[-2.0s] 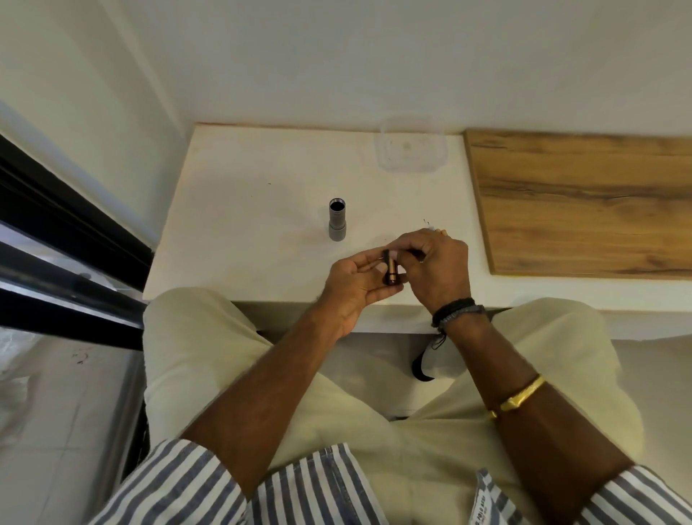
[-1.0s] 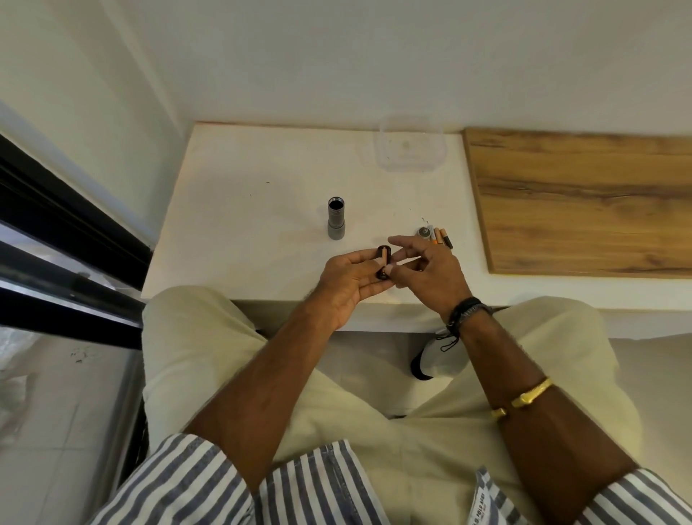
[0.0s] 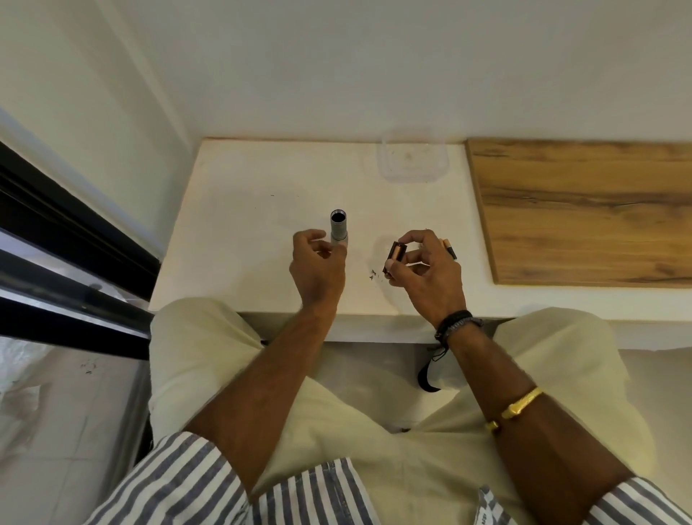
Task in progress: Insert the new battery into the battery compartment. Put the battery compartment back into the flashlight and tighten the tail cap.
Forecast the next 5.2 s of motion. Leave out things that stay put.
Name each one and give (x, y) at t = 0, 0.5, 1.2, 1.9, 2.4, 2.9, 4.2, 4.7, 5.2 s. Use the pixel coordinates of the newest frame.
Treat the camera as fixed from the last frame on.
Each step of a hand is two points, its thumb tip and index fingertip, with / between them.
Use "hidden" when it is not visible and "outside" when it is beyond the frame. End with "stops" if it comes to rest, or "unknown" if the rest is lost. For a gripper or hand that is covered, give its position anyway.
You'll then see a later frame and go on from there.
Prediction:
grey metal flashlight: (338, 228) (340, 232) (365, 258) (367, 260) (366, 265) (364, 260) (367, 266) stops
black battery holder with batteries: (395, 259) (396, 248) (404, 241) hidden hidden hidden hidden hidden hidden
flashlight tail cap: hidden hidden hidden hidden (426, 244) (404, 243) (387, 259) stops
left hand: (343, 240)/(324, 236) (349, 233)/(342, 226) (373, 265)/(364, 245) (373, 267)/(364, 245) (370, 269)/(366, 251) (369, 267)/(362, 247) (368, 272)/(369, 252) stops
right hand: (390, 260)/(401, 242) (397, 255)/(400, 229) (417, 238)/(422, 232) (413, 241)/(410, 242) (426, 250)/(429, 235) (403, 242)/(406, 235) (385, 265)/(386, 250) stops

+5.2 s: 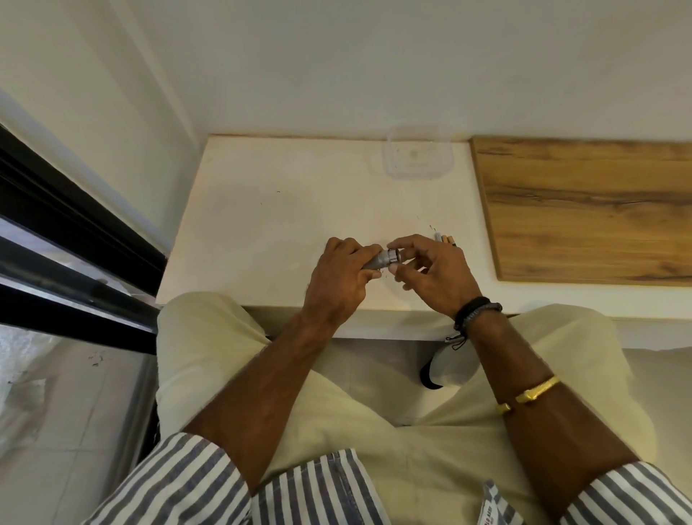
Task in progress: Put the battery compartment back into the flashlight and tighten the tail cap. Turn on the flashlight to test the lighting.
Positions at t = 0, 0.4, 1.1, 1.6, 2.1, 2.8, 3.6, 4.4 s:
grey metal flashlight: (374, 261) (379, 264) (377, 263) (382, 267) (383, 267) (379, 265) (397, 264) (431, 254)
flashlight tail cap: (395, 257) (396, 259) (395, 259) (400, 264) (400, 264) (398, 259) (417, 249) (464, 245)
left hand: (374, 268)/(374, 247) (380, 270)/(381, 250) (376, 270)/(378, 250) (384, 274)/(385, 252) (384, 275)/(383, 254) (377, 271)/(379, 255) (382, 249)/(373, 234) (307, 220)/(349, 232)
right hand: (390, 263)/(391, 247) (394, 244)/(399, 258) (385, 265)/(391, 252) (398, 243)/(405, 275) (399, 244)/(410, 278) (394, 256)/(400, 256) (418, 241)/(409, 242) (462, 242)/(448, 240)

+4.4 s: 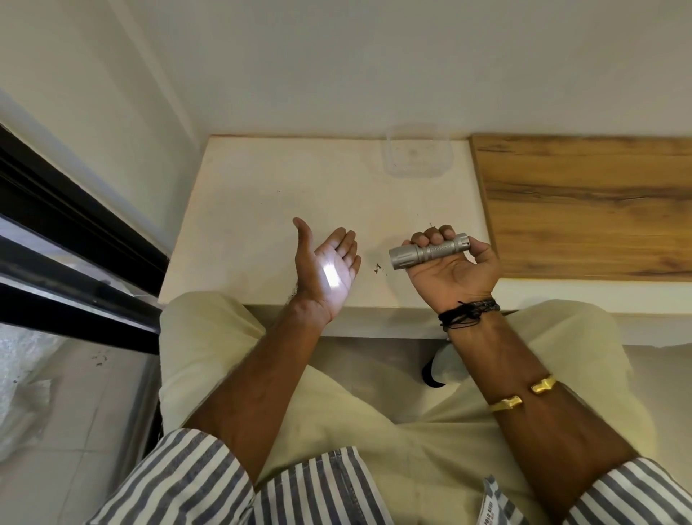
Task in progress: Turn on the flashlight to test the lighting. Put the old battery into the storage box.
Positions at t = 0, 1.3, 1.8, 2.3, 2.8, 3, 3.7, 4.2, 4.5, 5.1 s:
grey metal flashlight: (429, 251) (423, 235) (436, 229) (438, 233) (440, 248) (432, 249) (398, 251) (356, 193) (339, 143) (336, 129)
flashlight tail cap: (463, 241) (432, 222) (466, 214) (472, 223) (475, 239) (467, 239) (401, 199) (363, 176) (341, 127) (337, 113)
left hand: (306, 218)/(348, 230) (313, 228)/(335, 234) (287, 231)/(314, 237) (302, 224)/(340, 234) (310, 226)/(354, 237) (312, 224)/(354, 236) (390, 269)/(383, 251) (354, 215)/(350, 202) (338, 164)/(336, 154) (332, 138)/(331, 131)
right hand: (461, 238)/(446, 236) (408, 232)/(414, 220) (436, 217)/(441, 214) (453, 215)/(447, 209) (472, 235)/(455, 228) (461, 236)/(449, 230) (410, 232)/(404, 227) (352, 200)/(360, 180) (335, 151)/(343, 129) (335, 138)/(338, 118)

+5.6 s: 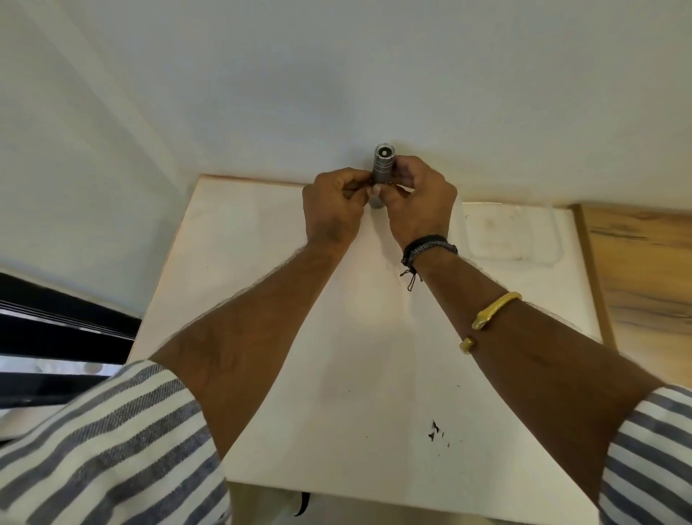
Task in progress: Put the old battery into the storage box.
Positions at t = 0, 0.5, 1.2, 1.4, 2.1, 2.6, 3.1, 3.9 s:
grey and orange battery: (541, 405) (541, 405) (541, 405) (541, 405) (521, 410) (527, 279) (491, 234) (480, 245)
pair of orange and black batteries: (562, 410) (562, 410) (562, 410) (562, 410) (554, 402) (569, 265) (500, 220) (503, 234)
left hand: (370, 189)/(372, 174) (379, 229)/(377, 214) (516, 397)/(532, 364) (515, 391)/(535, 375) (505, 391)/(506, 383) (517, 274)/(507, 264) (471, 222)/(469, 212) (458, 224)/(456, 229)
right hand: (378, 191)/(385, 164) (440, 223)/(445, 211) (564, 400)/(573, 385) (545, 395)/(567, 383) (546, 394)/(543, 383) (556, 261)/(553, 256) (514, 218)/(503, 209) (562, 246)/(557, 228)

